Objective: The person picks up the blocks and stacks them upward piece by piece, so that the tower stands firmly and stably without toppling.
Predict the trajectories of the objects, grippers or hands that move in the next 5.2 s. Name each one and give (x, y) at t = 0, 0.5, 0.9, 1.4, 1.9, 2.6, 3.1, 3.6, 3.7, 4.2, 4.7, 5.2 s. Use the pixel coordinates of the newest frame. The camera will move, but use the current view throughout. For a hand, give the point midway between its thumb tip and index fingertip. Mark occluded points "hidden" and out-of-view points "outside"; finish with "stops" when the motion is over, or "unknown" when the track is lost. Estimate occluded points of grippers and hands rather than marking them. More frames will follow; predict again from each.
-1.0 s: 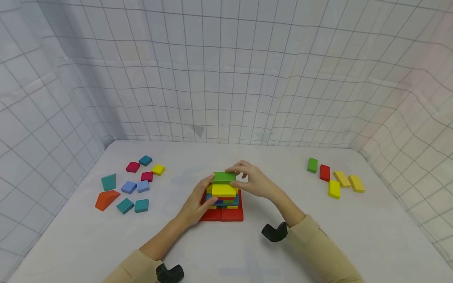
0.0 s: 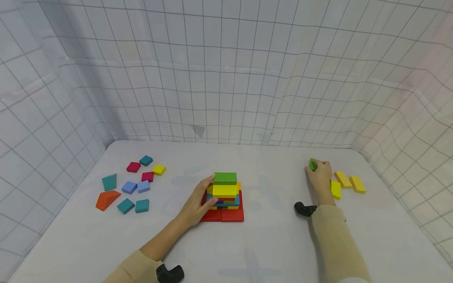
green rectangular block: (313, 164) (299, 166) (292, 165) (244, 180) (225, 189) stops
red rectangular block: (325, 173) (325, 173) (325, 173) (325, 173) (325, 173) (325, 173) (325, 173) (325, 172) (326, 173) (315, 173) (281, 163) (231, 173)
right hand: (302, 164) (294, 168) (287, 166) (243, 181) (224, 191) (222, 185) (242, 178) (315, 170) (317, 172) (312, 175) (278, 166) (229, 175)

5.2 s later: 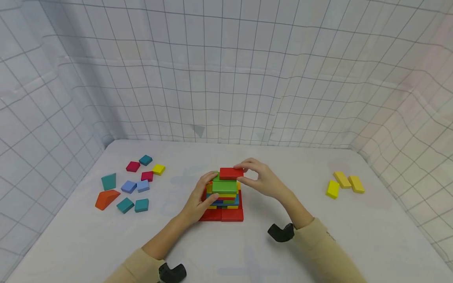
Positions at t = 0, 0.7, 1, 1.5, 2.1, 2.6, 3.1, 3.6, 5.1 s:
yellow rectangular block: (333, 189) (333, 189) (333, 189) (333, 189) (325, 188) (301, 179) (238, 185) (226, 185) (225, 184)
left hand: (211, 184) (211, 183) (210, 184) (210, 183) (210, 183) (210, 183) (210, 183) (210, 184) (175, 164)
right hand: (229, 175) (223, 176) (250, 168) (318, 184) (320, 190) (297, 181) (237, 187) (225, 188) unknown

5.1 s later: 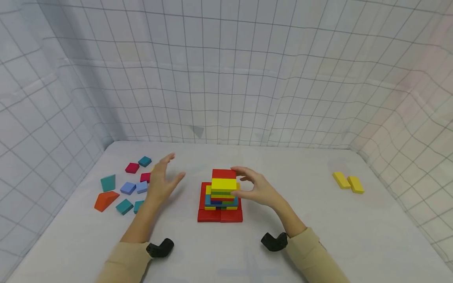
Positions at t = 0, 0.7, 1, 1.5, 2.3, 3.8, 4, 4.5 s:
small yellow square block: hidden (159, 170) (159, 170) (179, 163) (217, 172) stops
small teal square block: (138, 206) (138, 206) (138, 206) (138, 206) (138, 206) (140, 204) (141, 204) (176, 175)
left hand: (174, 165) (151, 171) (152, 172) (171, 165) (208, 172) (139, 205) (138, 205) (171, 176)

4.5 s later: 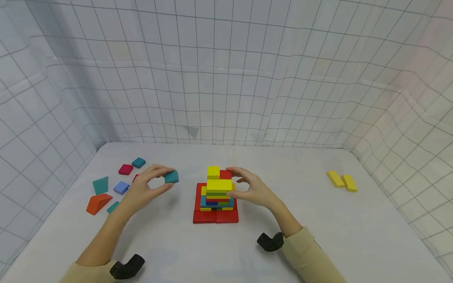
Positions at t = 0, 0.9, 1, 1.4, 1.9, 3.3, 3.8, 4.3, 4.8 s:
small teal square block: (171, 177) (226, 168) stops
light blue square block: (136, 189) (136, 189) (136, 189) (136, 189) (136, 189) (138, 187) (193, 180) (212, 185) (213, 182)
left hand: (166, 178) (221, 170) (222, 170) (220, 172) (217, 172) (133, 188) (186, 183) (205, 188) (207, 185)

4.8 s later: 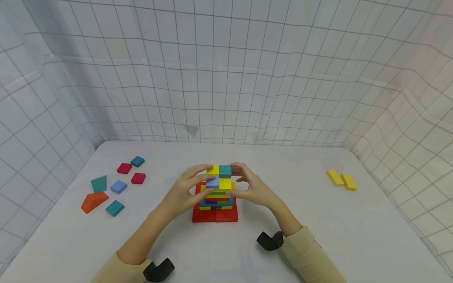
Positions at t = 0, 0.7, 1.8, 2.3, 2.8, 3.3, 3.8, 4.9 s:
light blue square block: (119, 186) (119, 186) (118, 190) (144, 177) (216, 180) (225, 182) stops
left hand: (207, 185) (179, 174) (118, 190) (142, 178) (213, 182) (223, 185) (216, 180) (145, 176)

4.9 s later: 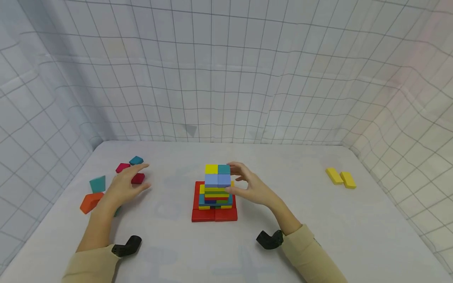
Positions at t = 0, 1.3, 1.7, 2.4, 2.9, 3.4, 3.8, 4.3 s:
crimson square block: (138, 178) (208, 165) (212, 166) stops
crimson square block: (122, 167) (122, 167) (122, 167) (122, 167) (125, 169) (126, 172) (129, 173) (174, 153)
left hand: (144, 176) (203, 166) (208, 168) (172, 157) (124, 167) (125, 171) (126, 171) (168, 156)

